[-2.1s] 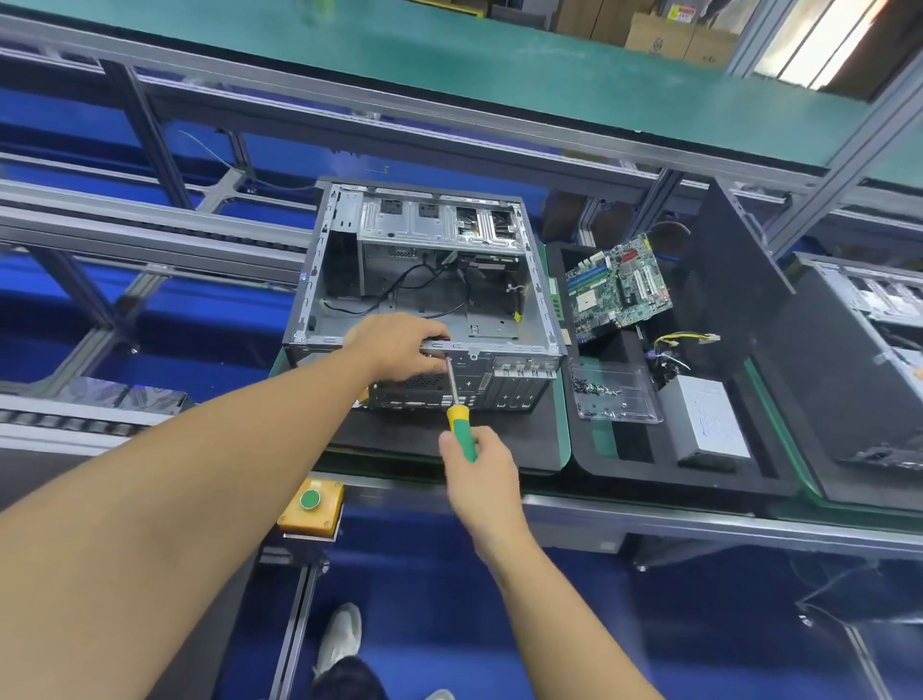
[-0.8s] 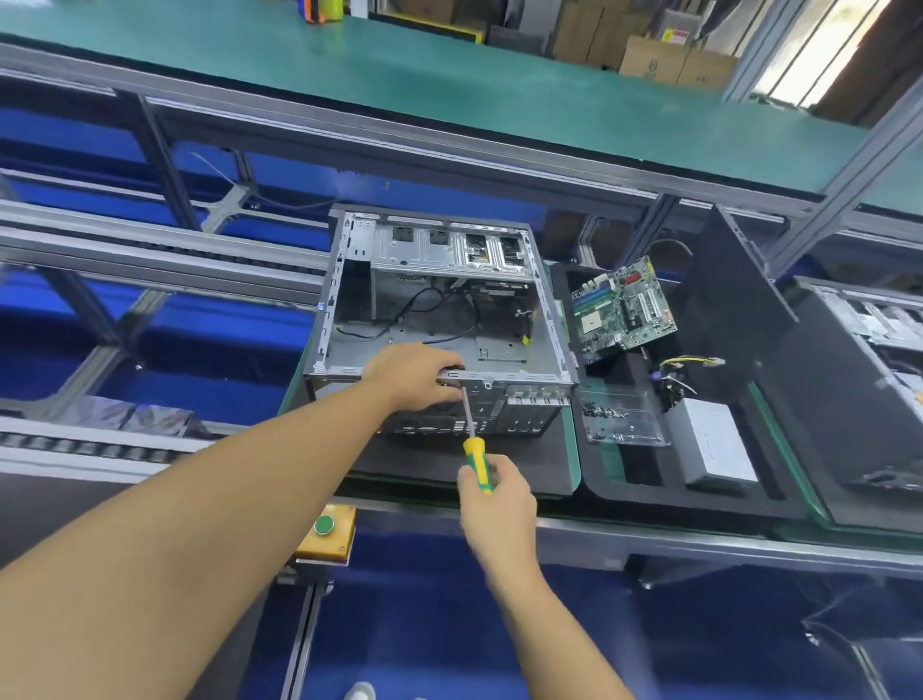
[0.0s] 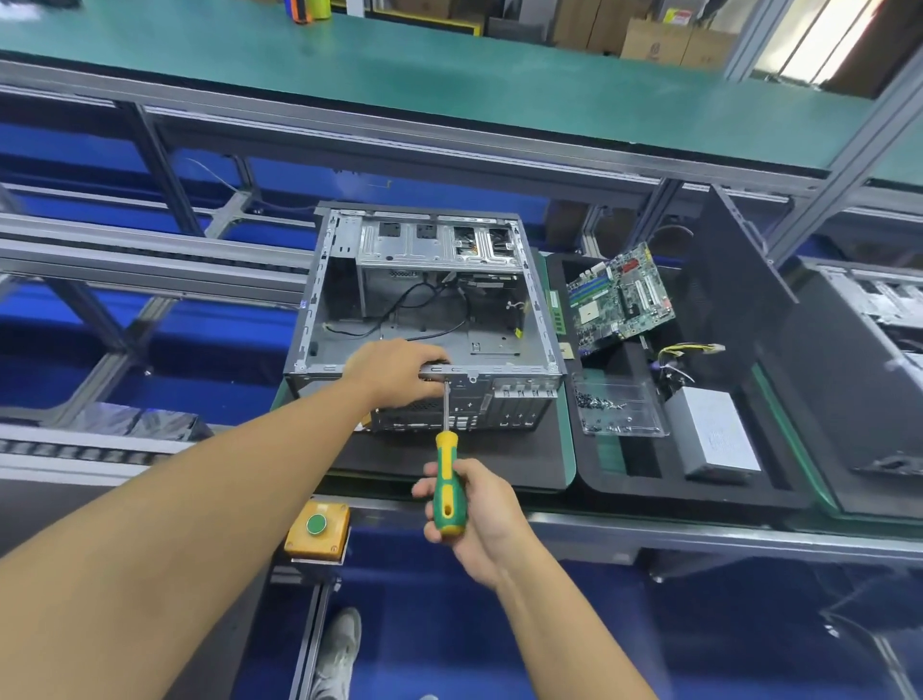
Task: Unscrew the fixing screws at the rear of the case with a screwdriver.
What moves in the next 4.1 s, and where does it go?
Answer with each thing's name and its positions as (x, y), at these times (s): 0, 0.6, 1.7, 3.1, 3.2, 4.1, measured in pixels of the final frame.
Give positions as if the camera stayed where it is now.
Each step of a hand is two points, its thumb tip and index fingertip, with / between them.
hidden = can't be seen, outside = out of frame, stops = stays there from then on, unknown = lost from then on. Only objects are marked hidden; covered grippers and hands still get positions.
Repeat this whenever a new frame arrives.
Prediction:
green and yellow screwdriver: (447, 465) (454, 462) (465, 463) (694, 444) (683, 427) (407, 473)
left hand: (449, 382)/(450, 357) (436, 385)/(453, 354) (447, 389)/(456, 391) (627, 370)/(639, 366) (622, 344)/(639, 342) (381, 388)/(388, 358)
right hand: (447, 465)/(421, 473) (445, 467)/(435, 472) (460, 474)/(459, 466) (691, 449)/(682, 441) (682, 431)/(673, 425) (405, 476)/(395, 479)

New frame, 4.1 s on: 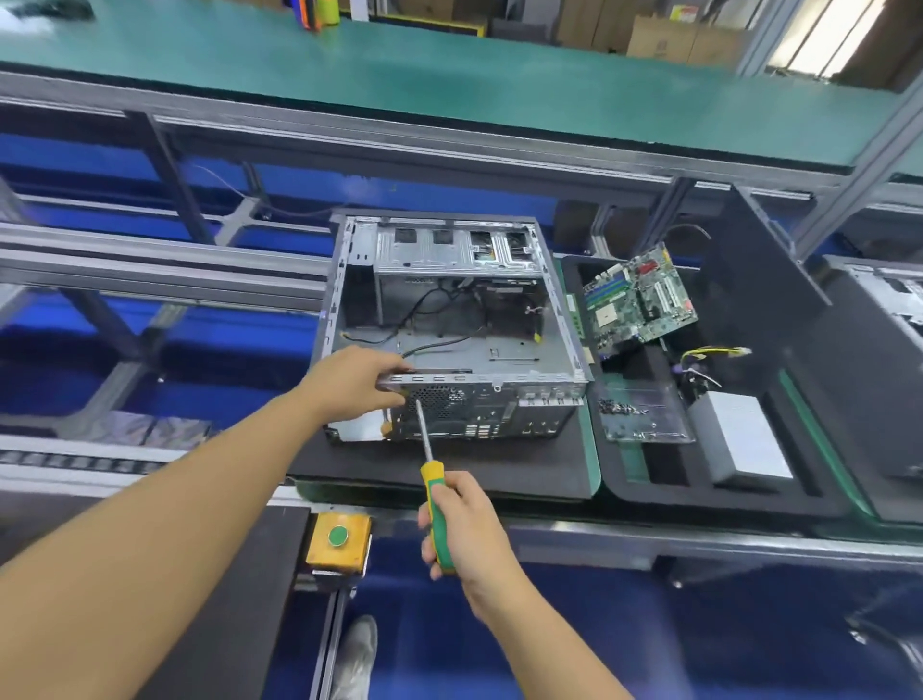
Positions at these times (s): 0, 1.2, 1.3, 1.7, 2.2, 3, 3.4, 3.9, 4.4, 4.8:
green and yellow screwdriver: (434, 486) (415, 497) (415, 497) (413, 496) (413, 489) (412, 496) (406, 499) stops
left hand: (404, 398)/(409, 367) (393, 410)/(381, 407) stops
right hand: (432, 490)/(422, 493) (412, 494)/(389, 496) (409, 496)/(386, 498) (409, 495)/(392, 502) (408, 496)/(404, 504) (407, 489)/(390, 498) (398, 494)/(399, 506) (397, 484)/(384, 496) (394, 480)/(378, 487) (398, 482)/(376, 487)

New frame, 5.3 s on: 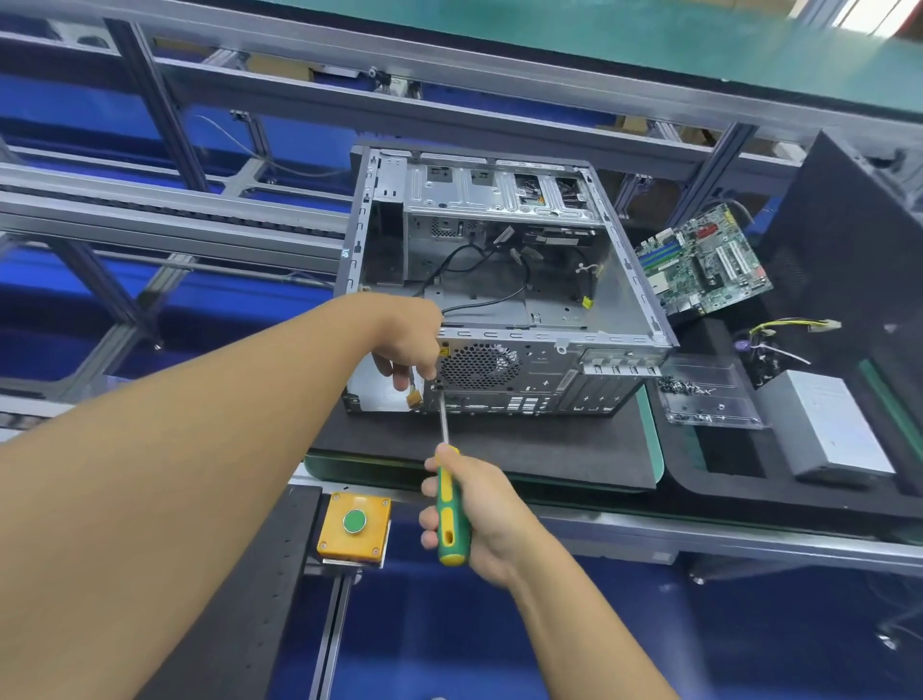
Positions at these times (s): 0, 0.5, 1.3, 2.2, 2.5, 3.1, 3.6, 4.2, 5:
right hand: (436, 450)/(423, 472) (431, 468)/(427, 488) (420, 494)/(435, 494) (417, 485)/(426, 491) (458, 489)/(427, 506) (413, 491)/(422, 493) (440, 502)/(445, 502) (428, 495)/(422, 502) (436, 498)/(447, 494)

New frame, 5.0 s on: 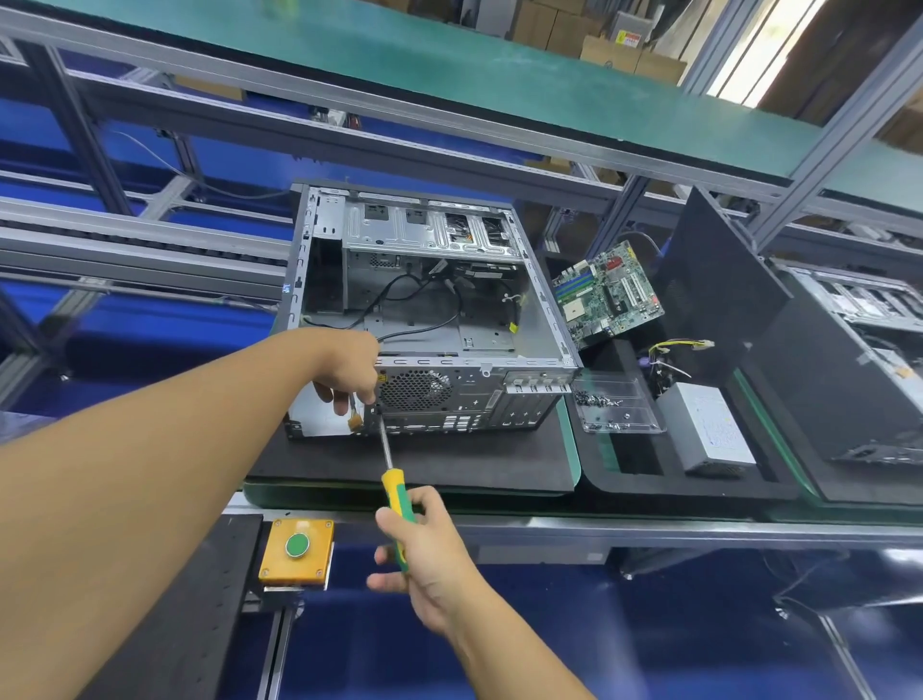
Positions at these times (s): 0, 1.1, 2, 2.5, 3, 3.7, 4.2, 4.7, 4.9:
green and yellow screwdriver: (397, 494) (389, 508) (388, 504) (495, 475) (759, 456) (668, 414) (472, 456) (408, 470) (403, 457)
left hand: (366, 395)/(356, 388) (407, 442)/(397, 449) (386, 413)/(385, 420) (431, 448)/(437, 466) (615, 396)/(620, 396) (601, 340)/(616, 334) (396, 406)/(409, 363) (383, 388)/(398, 354) (381, 387)/(400, 359)
right hand: (377, 513)/(387, 509) (374, 502)/(373, 511) (385, 520)/(377, 517) (475, 508)/(487, 490) (743, 461)/(743, 467) (661, 411)/(639, 409) (460, 464)/(458, 465) (400, 485)/(396, 485) (397, 471)/(393, 474)

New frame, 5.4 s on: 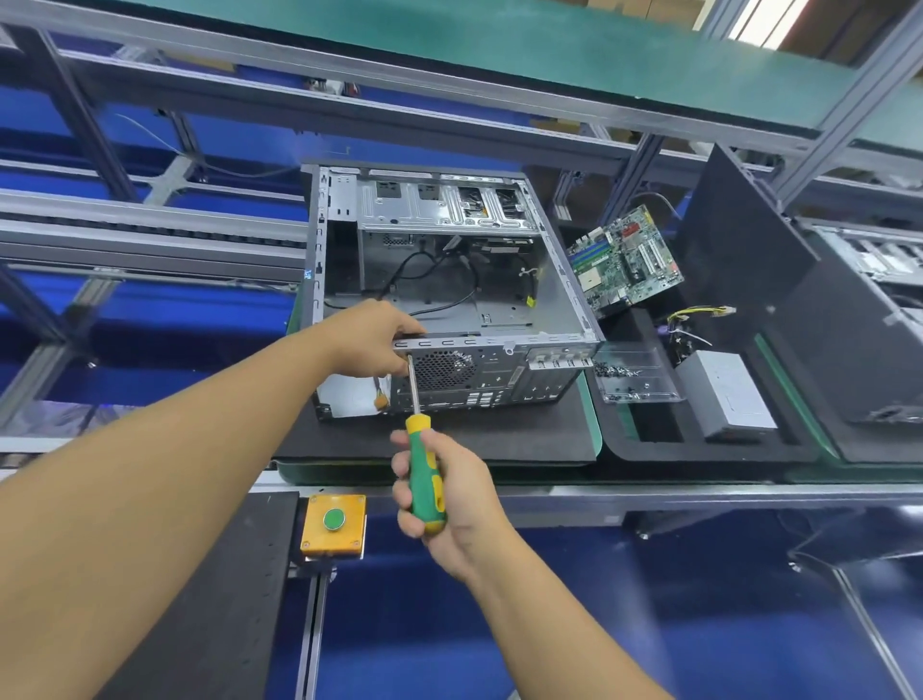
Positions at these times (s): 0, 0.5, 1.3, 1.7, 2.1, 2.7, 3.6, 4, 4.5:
green and yellow screwdriver: (421, 449) (428, 426) (421, 445) (425, 437) (419, 447) (417, 446) (427, 447) (427, 438) (420, 440)
right hand: (413, 438)/(384, 444) (416, 437)/(431, 448) (422, 457)/(397, 469) (397, 458)/(412, 457) (418, 459)/(395, 467) (420, 458)/(376, 475) (433, 460)/(391, 459) (416, 462)/(428, 459) (404, 468)/(417, 463)

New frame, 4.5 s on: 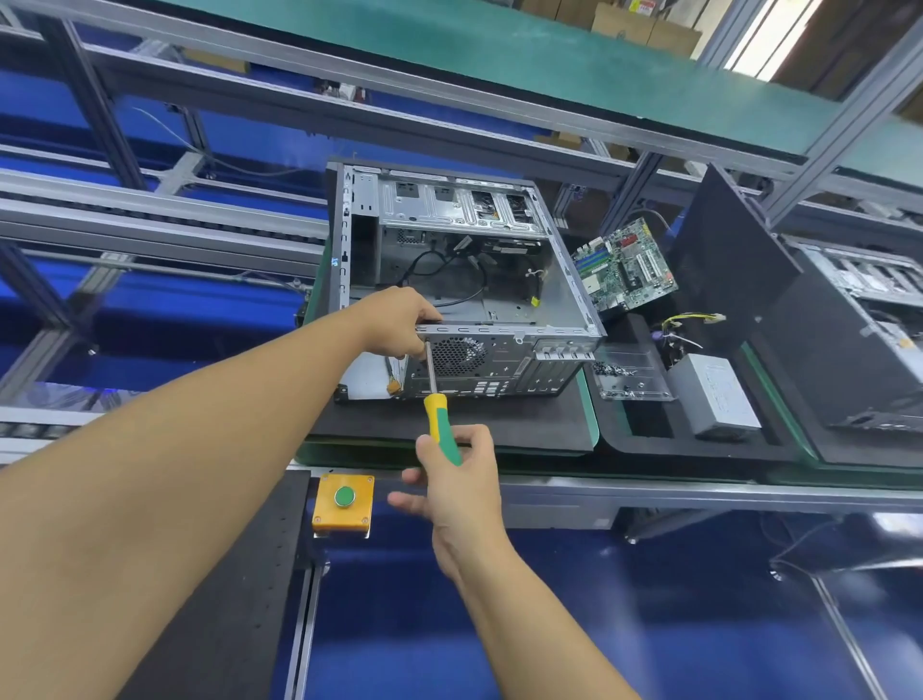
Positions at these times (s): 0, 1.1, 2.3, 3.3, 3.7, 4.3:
green and yellow screwdriver: (438, 414) (432, 420) (434, 428) (625, 388) (743, 380) (711, 358)
left hand: (416, 345)/(439, 318) (416, 344)/(437, 322) (436, 331)/(434, 350) (601, 387)/(611, 395) (633, 367)/(636, 369) (676, 337)/(694, 337)
right hand: (423, 439)/(434, 435) (419, 423)/(418, 430) (431, 436)/(435, 426) (624, 387)/(612, 386) (750, 383)/(727, 380) (708, 362)/(695, 358)

